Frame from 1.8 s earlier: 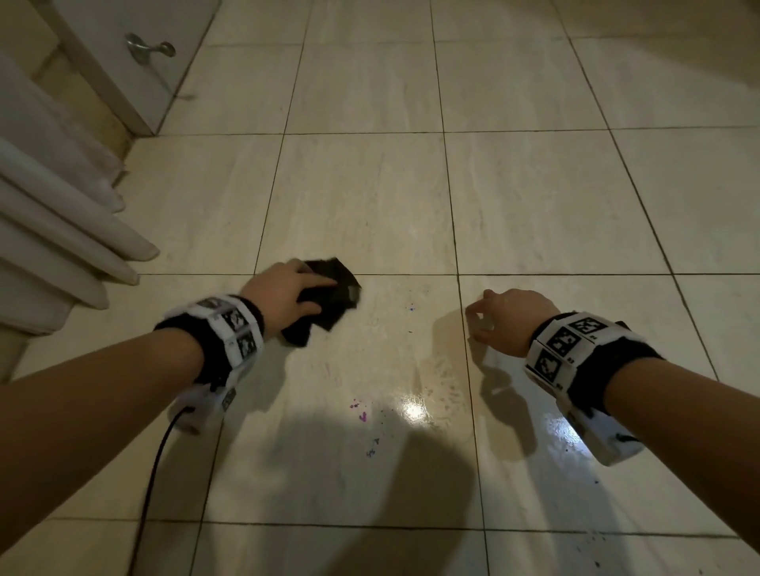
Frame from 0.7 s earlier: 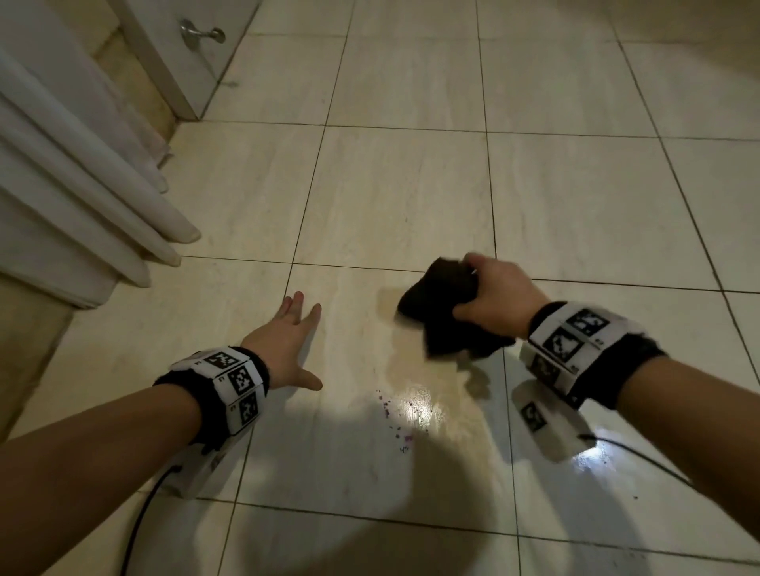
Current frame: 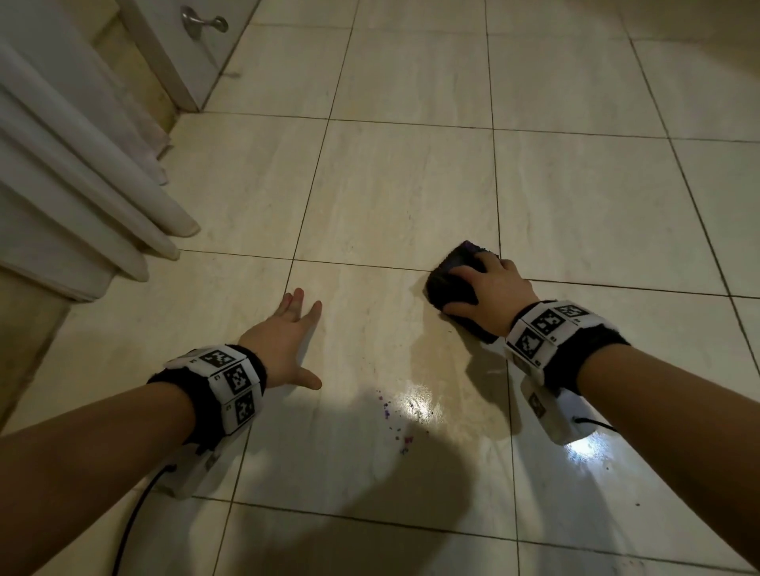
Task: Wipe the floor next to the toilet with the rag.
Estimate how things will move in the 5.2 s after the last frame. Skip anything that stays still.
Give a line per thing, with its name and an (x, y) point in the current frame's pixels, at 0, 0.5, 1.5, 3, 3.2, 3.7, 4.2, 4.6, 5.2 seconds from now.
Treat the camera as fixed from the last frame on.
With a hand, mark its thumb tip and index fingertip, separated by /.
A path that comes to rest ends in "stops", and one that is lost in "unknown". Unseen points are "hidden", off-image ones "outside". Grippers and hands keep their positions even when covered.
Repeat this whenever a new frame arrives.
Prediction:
dark rag: (458, 281) (409, 380) (472, 338) (370, 522) (378, 397) (329, 432) (334, 288) (276, 508) (365, 566)
left hand: (325, 382)/(318, 294) (324, 382)/(317, 294) (332, 416)/(343, 317) (290, 449)/(301, 331) (288, 450)/(300, 332) (262, 457)/(268, 341) (250, 461)/(243, 342) (228, 464)/(244, 340) (279, 468)/(290, 348)
right hand: (442, 307)/(449, 271) (428, 428)/(403, 382) (481, 379)/(463, 332) (394, 571)/(379, 555) (382, 425)/(363, 393) (351, 466)/(327, 442) (333, 320)/(321, 283) (299, 524)/(265, 508) outside

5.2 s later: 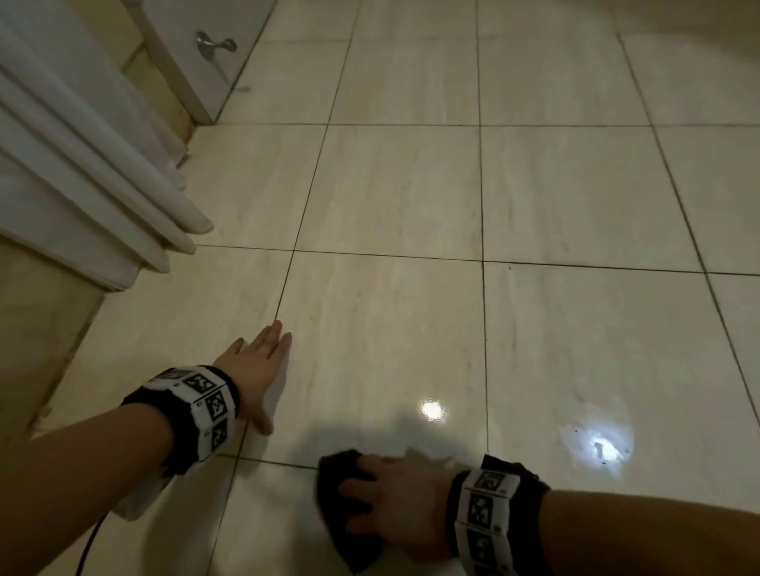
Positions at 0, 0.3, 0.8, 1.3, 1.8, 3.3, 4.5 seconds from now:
dark rag: (348, 508) (464, 272) (493, 280) (373, 372) (292, 330) (221, 254) (147, 257)
left hand: (277, 429)/(288, 328) (305, 438)/(314, 344) (354, 417)/(360, 341) (256, 351)/(271, 330) (262, 336)/(284, 308) (215, 271)/(223, 237) (147, 272)/(133, 252)
right hand: (384, 529)/(351, 518) (473, 300)/(452, 271) (501, 310)/(486, 267) (388, 395)/(358, 358) (315, 314)/(314, 286) (318, 341)/(314, 317) (307, 386)/(296, 357)

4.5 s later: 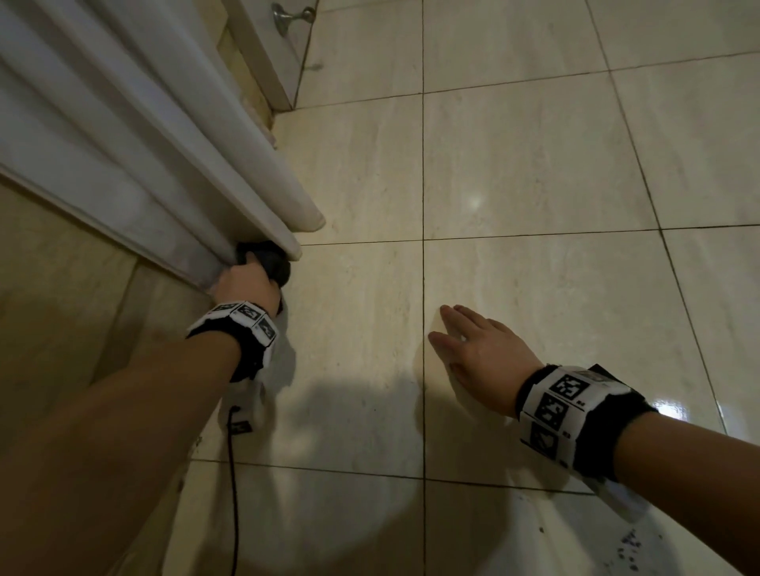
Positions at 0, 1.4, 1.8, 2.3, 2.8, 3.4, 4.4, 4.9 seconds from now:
dark rag: (265, 264) (337, 361) (265, 374) (261, 373) (336, 435) (420, 349) (468, 334) (476, 434)
left hand: (269, 280)/(248, 259) (322, 384)/(337, 331) (279, 403)/(259, 345) (257, 399)/(248, 350) (329, 461)/(328, 393) (399, 368)/(417, 320) (427, 468)/(397, 364) (456, 566)/(407, 451)
right hand: (476, 393)/(455, 360) (449, 355)/(436, 321) (452, 354)/(438, 322) (464, 356)/(449, 331) (464, 360)/(448, 334) (496, 318)/(475, 289) (487, 351)/(458, 311) (496, 446)/(452, 413)

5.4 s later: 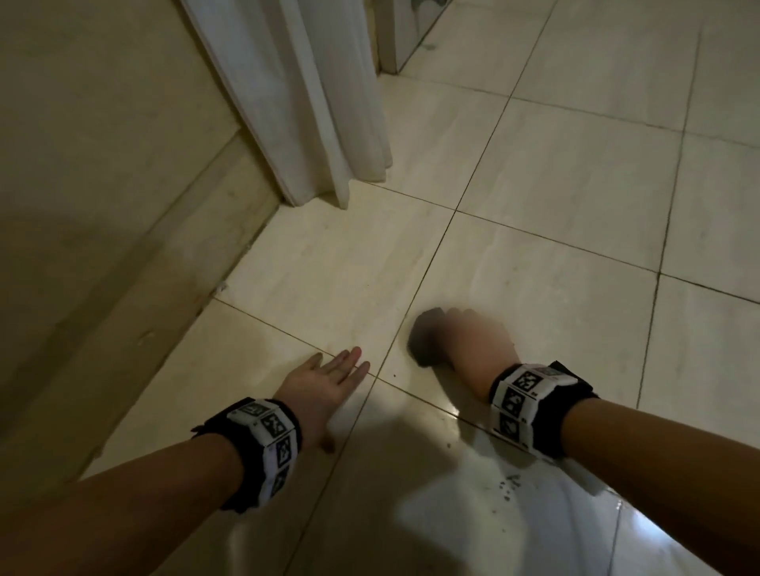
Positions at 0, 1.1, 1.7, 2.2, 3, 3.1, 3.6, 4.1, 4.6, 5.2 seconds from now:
dark rag: (430, 337) (419, 417) (443, 448) (348, 337) (280, 346) (282, 359) (277, 377) (292, 447) (183, 376) (140, 419)
left hand: (338, 443)/(369, 354) (335, 444)/(369, 354) (424, 476)/(462, 427) (335, 351)/(353, 311) (265, 367)/(287, 323) (271, 383)/(295, 339) (269, 401)/(289, 364) (280, 481)/(323, 434) (155, 401)/(187, 350) (122, 464)/(139, 400)
right hand: (442, 346)/(426, 318) (431, 431)/(419, 386) (482, 465)/(478, 410) (474, 495)/(465, 438) (463, 493)/(456, 436) (452, 496)/(446, 441) (426, 532)/(422, 491) (420, 542)/(421, 479) (423, 569)/(412, 511) (411, 521)/(405, 481)

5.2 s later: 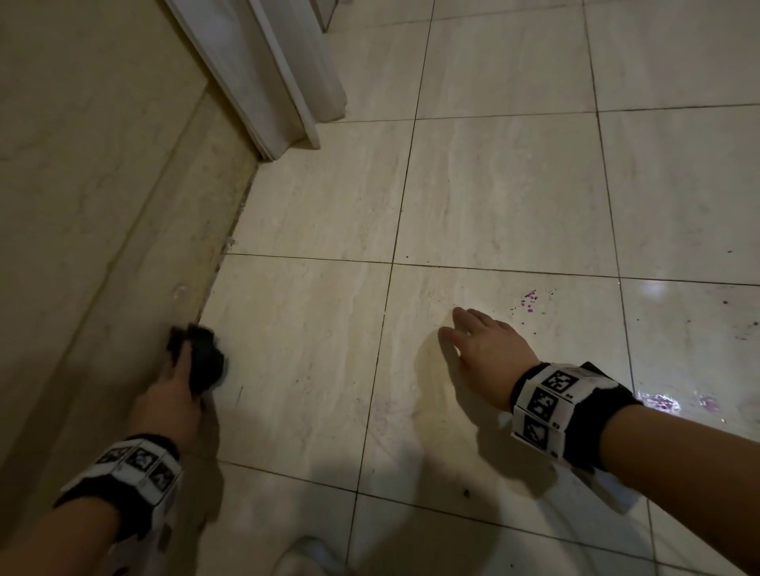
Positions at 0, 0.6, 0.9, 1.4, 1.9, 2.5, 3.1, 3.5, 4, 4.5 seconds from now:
dark rag: (196, 359) (344, 392) (320, 365) (379, 351) (379, 428) (378, 339) (377, 410) (430, 315) (495, 273) (460, 392)
left hand: (193, 400)/(190, 342) (317, 447)/(343, 380) (317, 415)/(322, 357) (345, 398)/(382, 362) (330, 355)/(344, 290) (337, 395)/(352, 297) (340, 393)/(353, 295) (340, 394)/(354, 296) (390, 400)/(398, 298) (394, 403)/(407, 306)
right hand: (457, 348)/(442, 327) (464, 362)/(448, 345) (460, 361)/(456, 346) (473, 354)/(468, 346) (378, 422)/(352, 369) (387, 354)/(372, 322) (389, 432)/(362, 408) (441, 339)/(421, 308) (494, 297)/(474, 266) (477, 423)/(441, 391)

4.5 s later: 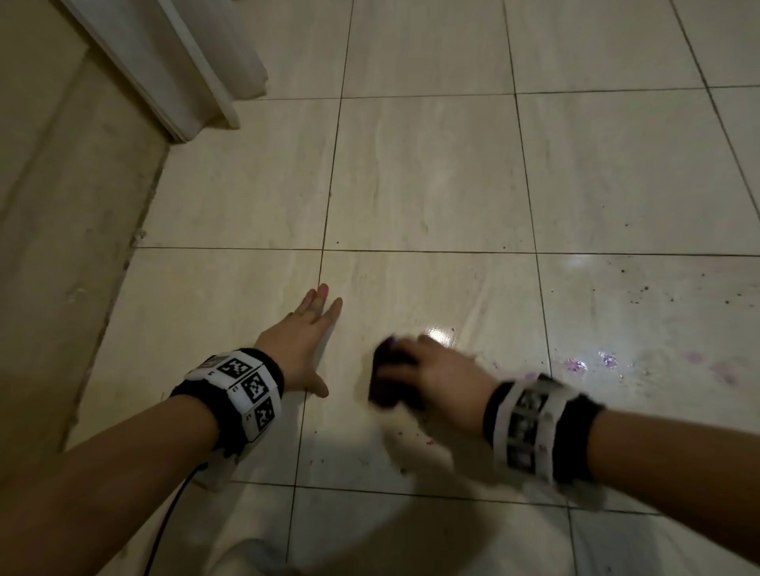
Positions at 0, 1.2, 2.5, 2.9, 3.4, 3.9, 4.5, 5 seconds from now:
dark rag: (393, 374) (457, 334) (345, 235) (352, 508) (393, 494) (443, 396) (510, 334) (547, 301)
left hand: (330, 391)/(339, 292) (339, 396)/(341, 292) (289, 422)/(273, 315) (277, 429)/(275, 317) (327, 417)/(322, 303) (382, 408)/(392, 303) (398, 411)/(395, 307) (402, 339)/(414, 242)
right hand: (410, 402)/(374, 375) (472, 355)/(445, 325) (354, 259)/(331, 225) (389, 518)/(355, 524) (429, 514)/(399, 517) (470, 429)/(439, 413) (531, 374)/(502, 339) (563, 324)/(535, 294)

